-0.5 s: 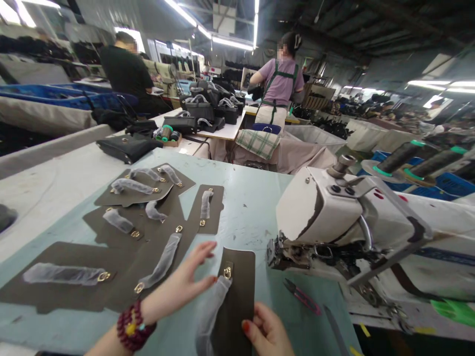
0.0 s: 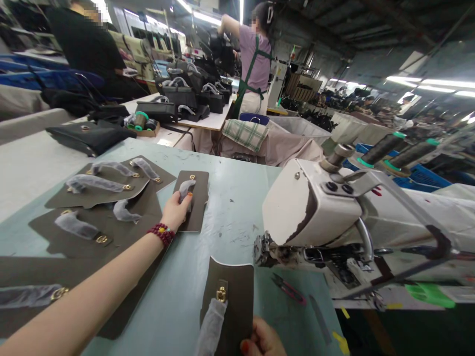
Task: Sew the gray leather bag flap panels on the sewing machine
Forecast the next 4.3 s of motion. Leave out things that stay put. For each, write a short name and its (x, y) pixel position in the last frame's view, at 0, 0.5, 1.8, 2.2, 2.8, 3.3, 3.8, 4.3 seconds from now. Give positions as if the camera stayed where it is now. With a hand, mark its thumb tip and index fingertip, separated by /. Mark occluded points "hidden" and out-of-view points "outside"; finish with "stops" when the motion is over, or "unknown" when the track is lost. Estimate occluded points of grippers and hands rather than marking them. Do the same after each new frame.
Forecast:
gray leather flap panel with wrapped handle: (231, 270) (244, 239) stops
gray leather flap panel with wrapped handle: (156, 210) (86, 214) outside (230, 355) (233, 259) (244, 256) (239, 251) (239, 249)

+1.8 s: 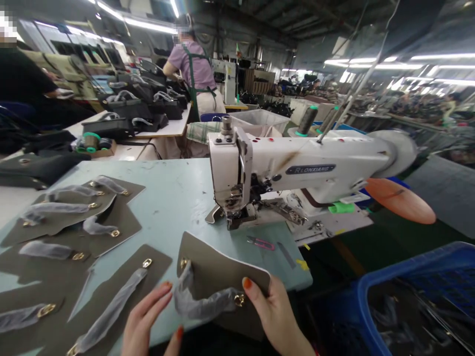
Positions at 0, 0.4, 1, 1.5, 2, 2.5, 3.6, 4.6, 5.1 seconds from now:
gray leather flap panel with wrapped handle: (215, 213) (215, 213) (215, 213) (215, 213) (215, 213) (215, 213) (215, 213) (215, 213) (193, 210)
gray leather flap panel with wrapped handle: (219, 287) (204, 279) (203, 227) (213, 224) (210, 223) (211, 222) (199, 210) (201, 249) (201, 249)
pink-handled thread snips: (261, 243) (261, 243) (261, 243) (261, 243) (261, 243) (261, 243) (261, 243) (264, 246) (273, 243)
right hand: (244, 278)/(233, 283) (221, 302)/(212, 289) (223, 244)/(219, 265) (227, 221)/(219, 237) (226, 221)/(220, 236) (226, 221)/(221, 237) (229, 225)/(221, 237) (262, 244)/(261, 240) (277, 242)/(272, 246)

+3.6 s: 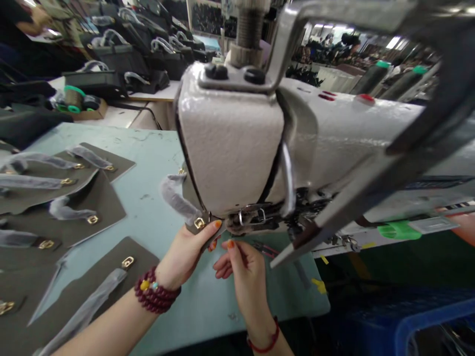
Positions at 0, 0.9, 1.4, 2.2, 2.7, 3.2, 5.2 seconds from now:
gray leather flap panel with wrapped handle: (213, 213) (213, 213) (186, 204) (149, 193) (94, 267) (134, 303) (167, 290)
gray leather flap panel with wrapped handle: (194, 206) (195, 253) stops
pink-handled thread snips: (266, 250) (274, 258) (289, 258) (229, 231) (287, 266) (275, 278) (284, 275)
left hand: (224, 225)/(217, 232) (238, 285)/(241, 288) unknown
right hand: (232, 238)/(220, 249) (273, 260)/(271, 250) (294, 262)/(284, 259) (214, 235)/(219, 240) (283, 277)/(281, 274) (266, 324)/(252, 331) unknown

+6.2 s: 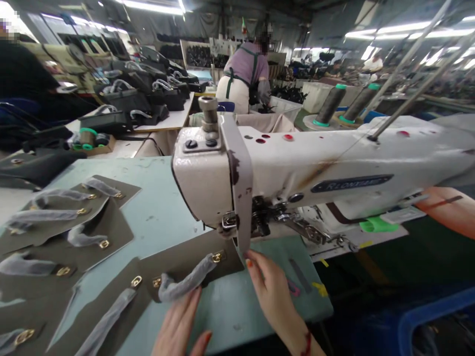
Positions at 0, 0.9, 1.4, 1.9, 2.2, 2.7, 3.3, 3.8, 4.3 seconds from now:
gray leather flap panel with wrapped handle: (193, 269) (168, 266) (167, 262) (174, 257) (172, 258) (173, 258) (183, 248) (191, 247) (176, 248)
right hand: (251, 261)/(244, 257) (231, 250)/(229, 272) (230, 245)/(225, 263) (238, 249)/(225, 257) (229, 255)/(218, 262) (229, 252)/(220, 267) (227, 234)/(222, 254) stops

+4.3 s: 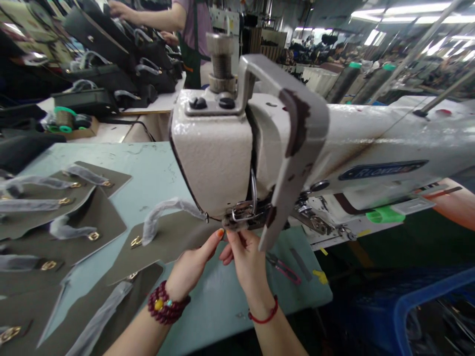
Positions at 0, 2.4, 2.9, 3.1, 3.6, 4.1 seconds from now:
gray leather flap panel with wrapped handle: (174, 240) (195, 276) (181, 275) (192, 288) (233, 297) (229, 298)
right hand: (230, 226)/(225, 247) (240, 242)/(232, 246) (219, 235)/(209, 240) (224, 237)/(217, 254) (231, 236)/(237, 255) (238, 276)/(225, 288)

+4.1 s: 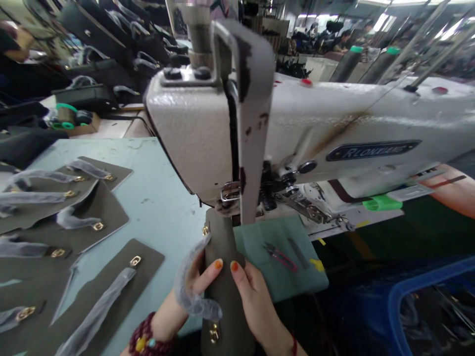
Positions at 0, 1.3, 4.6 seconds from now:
gray leather flap panel with wrapped handle: (225, 282) (221, 259) (214, 243)
left hand: (224, 256)/(226, 240) (219, 218)/(222, 214) unknown
right hand: (234, 261)/(222, 273) (229, 232)/(230, 253) (224, 224)/(222, 238)

